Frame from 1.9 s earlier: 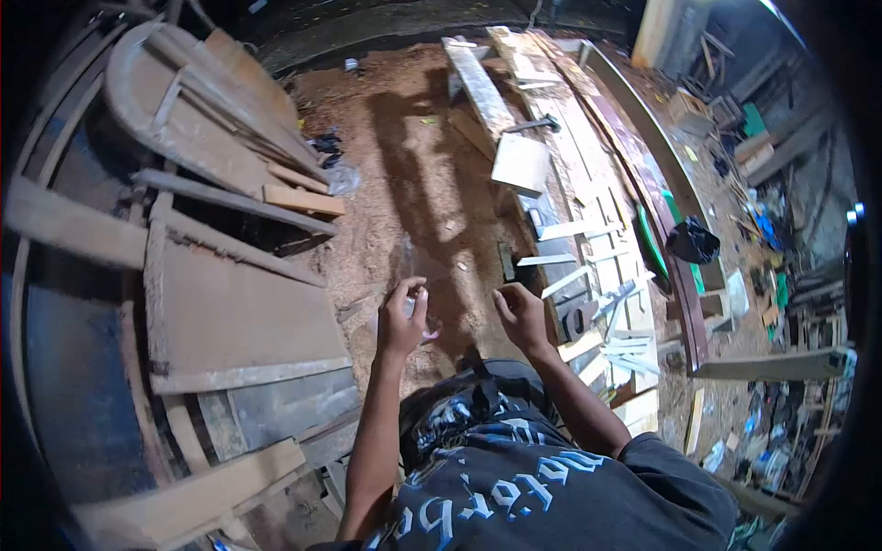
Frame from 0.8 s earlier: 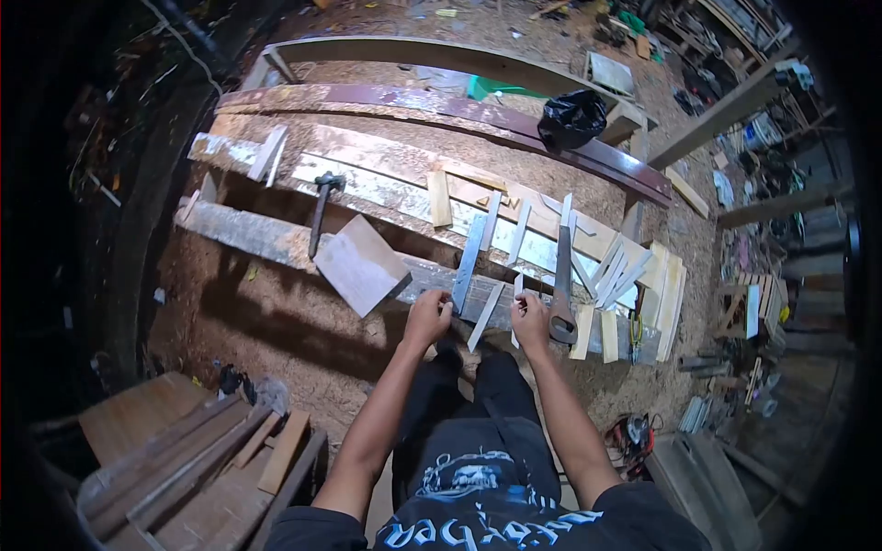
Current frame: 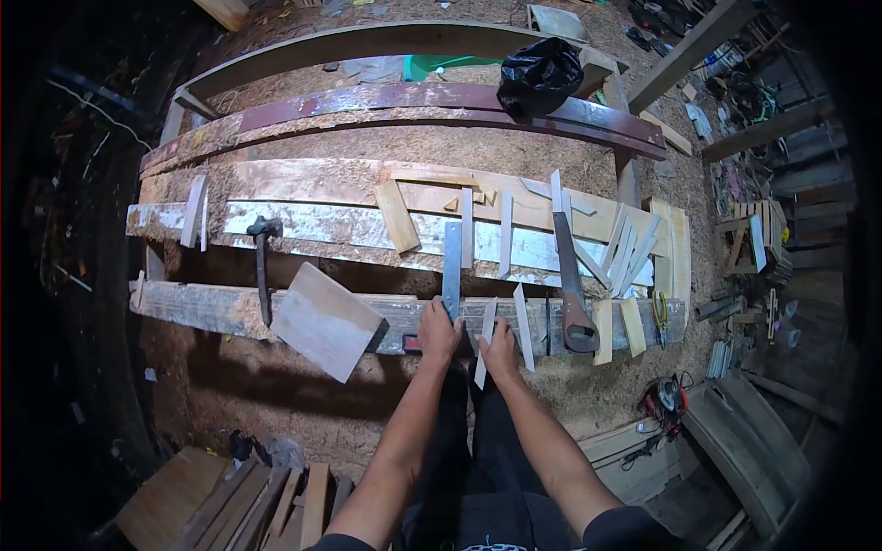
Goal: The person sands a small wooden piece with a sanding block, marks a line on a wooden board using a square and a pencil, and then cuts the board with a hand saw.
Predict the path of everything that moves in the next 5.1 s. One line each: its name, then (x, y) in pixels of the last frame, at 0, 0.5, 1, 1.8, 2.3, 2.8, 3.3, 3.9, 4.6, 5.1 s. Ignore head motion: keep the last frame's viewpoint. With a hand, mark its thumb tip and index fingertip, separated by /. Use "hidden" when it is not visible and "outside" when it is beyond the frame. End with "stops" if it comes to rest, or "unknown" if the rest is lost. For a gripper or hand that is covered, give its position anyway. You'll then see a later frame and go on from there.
dark sanding block: hidden hidden hidden hidden hidden (352, 385) (352, 385) (355, 387) (438, 420) (534, 348)
left hand: (459, 320)/(440, 302) (458, 317)/(441, 299) (458, 318)/(441, 301) (451, 335)/(440, 317) (418, 407)/(404, 397) (380, 452)/(366, 449) (358, 408)/(348, 407) (360, 391)/(355, 386) (433, 428)/(429, 416) (516, 361)/(517, 348)
right hand: (479, 338)/(498, 318) (480, 337)/(500, 317) (480, 337)/(499, 317) (490, 329)/(509, 311) (459, 382)/(459, 363) (407, 420)/(398, 406) (371, 396)/(360, 387) (361, 385)/(348, 379) (448, 435)/(442, 411) (531, 354)/(541, 337)

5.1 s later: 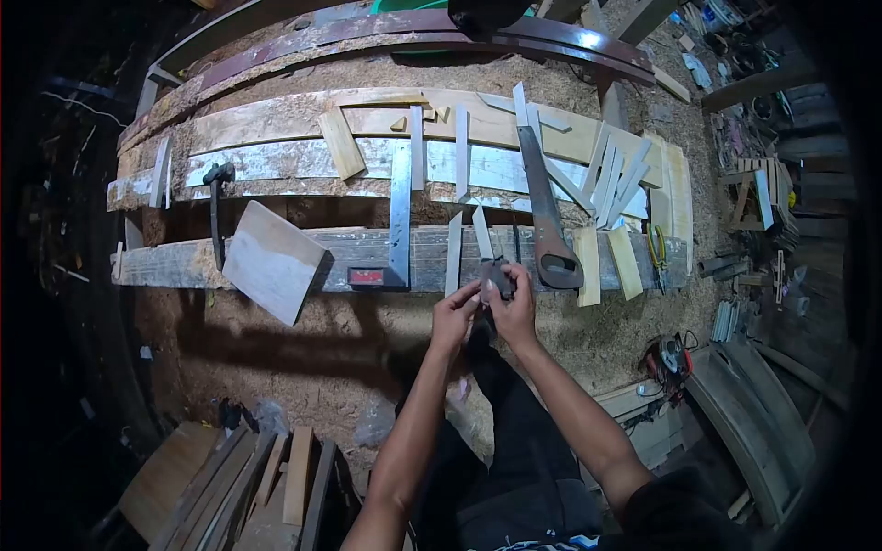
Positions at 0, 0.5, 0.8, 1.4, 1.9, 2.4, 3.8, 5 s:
dark sanding block: (498, 280) (490, 263) (491, 226) (491, 157) (509, 238) (494, 247) (459, 260) (465, 260)
thin pale mitered wood strip: (453, 253) (452, 247) (455, 244) (454, 224) (456, 239) (457, 245) (456, 239) (461, 238)
thin pale mitered wood strip: (482, 237) (482, 237) (479, 228) (488, 140) (489, 164) stops
left hand: (477, 296)/(479, 281) (453, 273)/(446, 258) (458, 266)/(445, 256) (457, 243)/(444, 238) (456, 271)/(447, 249) (451, 285)/(446, 264) (451, 286)/(450, 275) (451, 284)/(450, 275)
right hand: (494, 286)/(505, 266) (479, 270)/(499, 240) (479, 264)/(497, 240) (479, 164)/(500, 147) (493, 240)/(523, 209) (490, 256)/(501, 226) (460, 277)/(445, 259) (459, 274)/(451, 256)

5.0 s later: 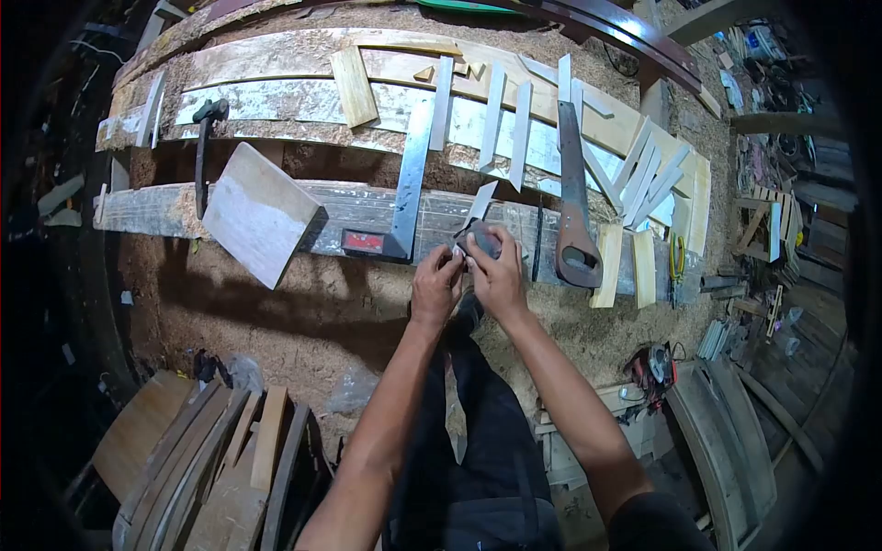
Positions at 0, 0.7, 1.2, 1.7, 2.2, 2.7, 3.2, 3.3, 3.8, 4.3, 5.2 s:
dark sanding block: (481, 240) (476, 231) (481, 226) (477, 234) (462, 253) (477, 202) (481, 177) (478, 221) (466, 248) (471, 209) (481, 165)
thin pale mitered wood strip: (477, 212) (472, 213) (474, 212) (466, 234) (470, 223) (463, 234) (465, 230) (466, 227) (470, 217) (464, 235) (464, 225)
left hand: (461, 264)/(460, 253) (464, 264)/(462, 251) (462, 262)/(460, 255) (454, 269)/(443, 265) (446, 267)/(449, 281) stops
right hand: (472, 254)/(466, 232) (468, 253)/(460, 231) (476, 245)/(467, 224) (475, 258)/(465, 232) (470, 269)/(447, 249) (480, 224)/(460, 203) (478, 202)/(469, 173) (472, 241)/(461, 216) (464, 269)/(449, 245) (470, 230)/(458, 206) (479, 192)/(466, 166)

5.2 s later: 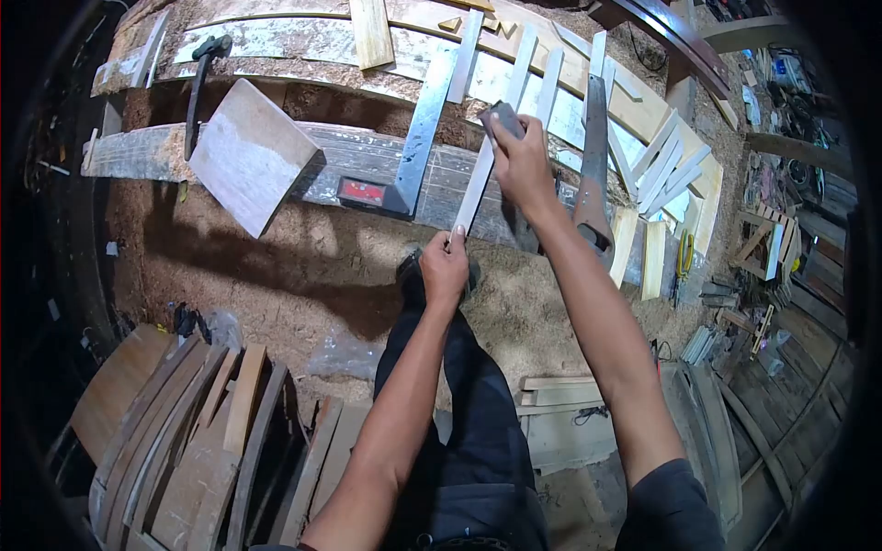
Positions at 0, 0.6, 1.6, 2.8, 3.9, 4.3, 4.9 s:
dark sanding block: (503, 123) (480, 204) (492, 113) (538, 202) (569, 235) (543, 211) (506, 189)
thin pale mitered wood strip: (475, 186) (482, 175) (473, 195) (477, 199) (490, 201) (492, 186) (475, 213)
left hand: (459, 229)/(455, 250) (460, 228)/(455, 247) (461, 229)/(461, 251) (469, 246)/(478, 253) (474, 203)/(478, 177) (481, 216)/(470, 188) (465, 232)/(460, 254)
right hand: (497, 152)/(487, 122) (478, 217)/(466, 189) (482, 132)/(481, 108) (544, 204)/(560, 186) (578, 247)/(582, 234) (537, 222)/(560, 200) (498, 213)/(501, 179)

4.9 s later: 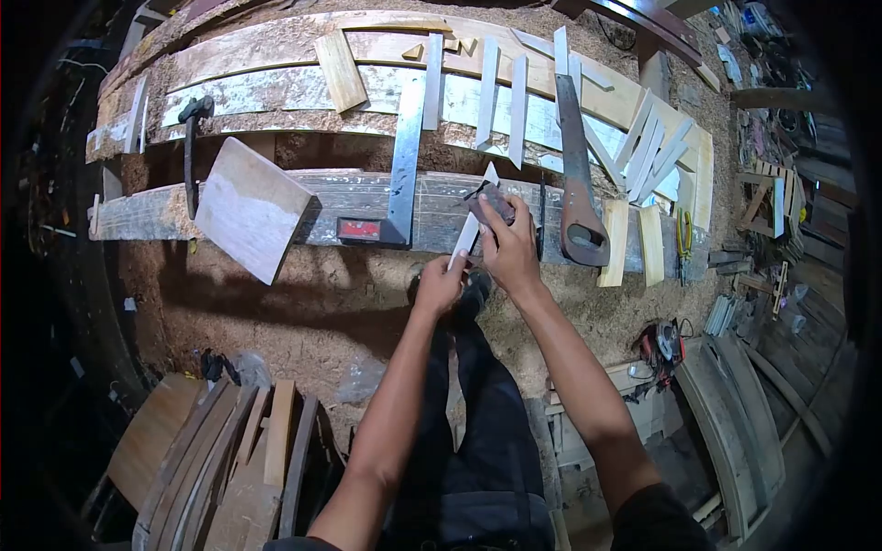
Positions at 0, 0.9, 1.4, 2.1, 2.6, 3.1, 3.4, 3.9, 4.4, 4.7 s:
dark sanding block: (491, 205) (491, 165) (487, 226) (495, 185) (488, 219) (490, 195) (491, 220) (497, 200) (492, 156) (488, 213)
thin pale mitered wood strip: (469, 231) (471, 227) (476, 209) (471, 227) (478, 213) (473, 228) (481, 209) (481, 223) (482, 224) (485, 210)
left hand: (461, 251)/(461, 272) (467, 253)/(463, 275) (464, 251)/(459, 275) (469, 254)/(463, 274) (469, 256)/(466, 275) (471, 250)/(465, 274) stops
right hand: (488, 230)/(484, 197) (482, 193)/(483, 162) (477, 244)/(477, 214) (481, 205)/(485, 177) (479, 221)/(483, 192) (481, 217)/(482, 188) (479, 238)/(478, 208) (488, 224)/(485, 194) (490, 177)/(482, 152) (492, 236)/(475, 211)

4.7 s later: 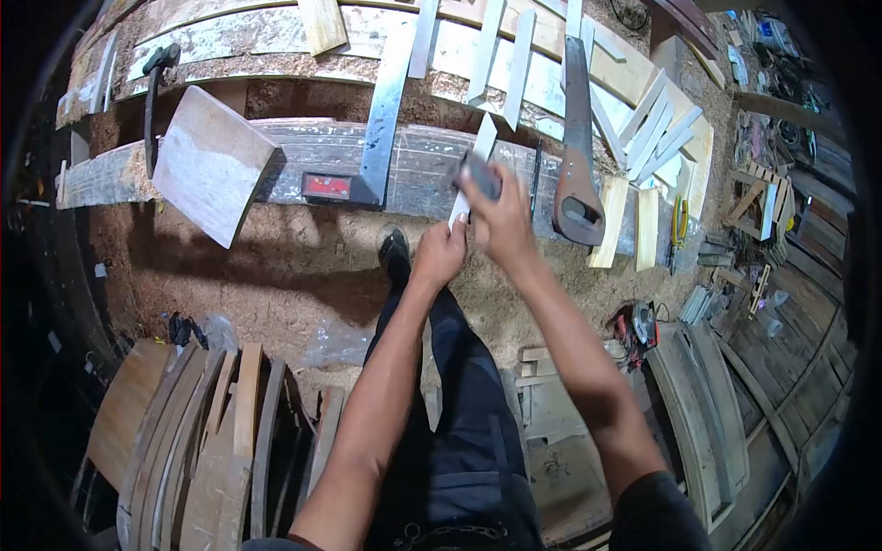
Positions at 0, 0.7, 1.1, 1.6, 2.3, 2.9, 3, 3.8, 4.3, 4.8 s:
dark sanding block: (475, 176) (498, 120) (508, 83) (522, 189) (480, 161) (446, 215) (493, 162) (495, 166) (456, 194) (422, 245)
thin pale mitered wood strip: (471, 172) (472, 178) (471, 179) (453, 183) (439, 223) (439, 221) (441, 219) (439, 217) (434, 220) (447, 207)
left hand: (460, 216)/(455, 240) (464, 216)/(460, 241) (458, 228)/(450, 243) (430, 234)/(424, 227) (417, 271)/(401, 272) (409, 272)/(395, 274) (410, 272)/(396, 275) (401, 271)/(389, 272) stops
right hand: (478, 202)/(461, 172) (491, 157)/(480, 124) (506, 96)/(511, 66) (529, 201)/(532, 173) (460, 203)/(460, 166) (452, 230)/(453, 200) (480, 195)/(485, 163) (478, 199)/(489, 162) (454, 225)/(460, 181) (427, 273)/(425, 231)

